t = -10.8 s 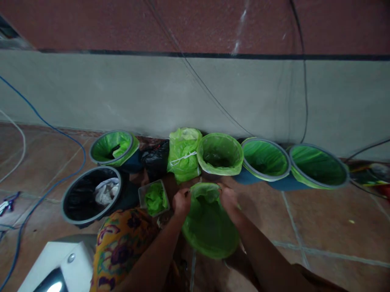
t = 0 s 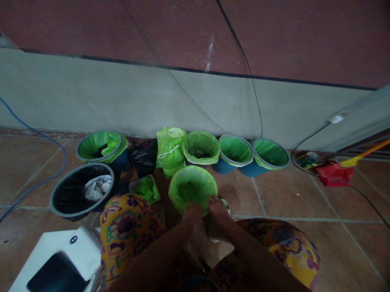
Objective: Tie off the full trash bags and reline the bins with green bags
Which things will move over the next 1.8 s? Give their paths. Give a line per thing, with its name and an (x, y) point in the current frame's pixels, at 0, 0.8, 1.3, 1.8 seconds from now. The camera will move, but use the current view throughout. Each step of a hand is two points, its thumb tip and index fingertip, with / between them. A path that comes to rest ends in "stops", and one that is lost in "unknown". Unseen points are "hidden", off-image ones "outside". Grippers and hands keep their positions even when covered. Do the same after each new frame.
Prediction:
left hand: (197, 216)/(199, 209) (181, 213)/(185, 214) (177, 208)/(180, 207) (186, 216)/(188, 216)
right hand: (209, 207)/(206, 207) (198, 216)/(195, 216) (193, 215)/(190, 214) unknown

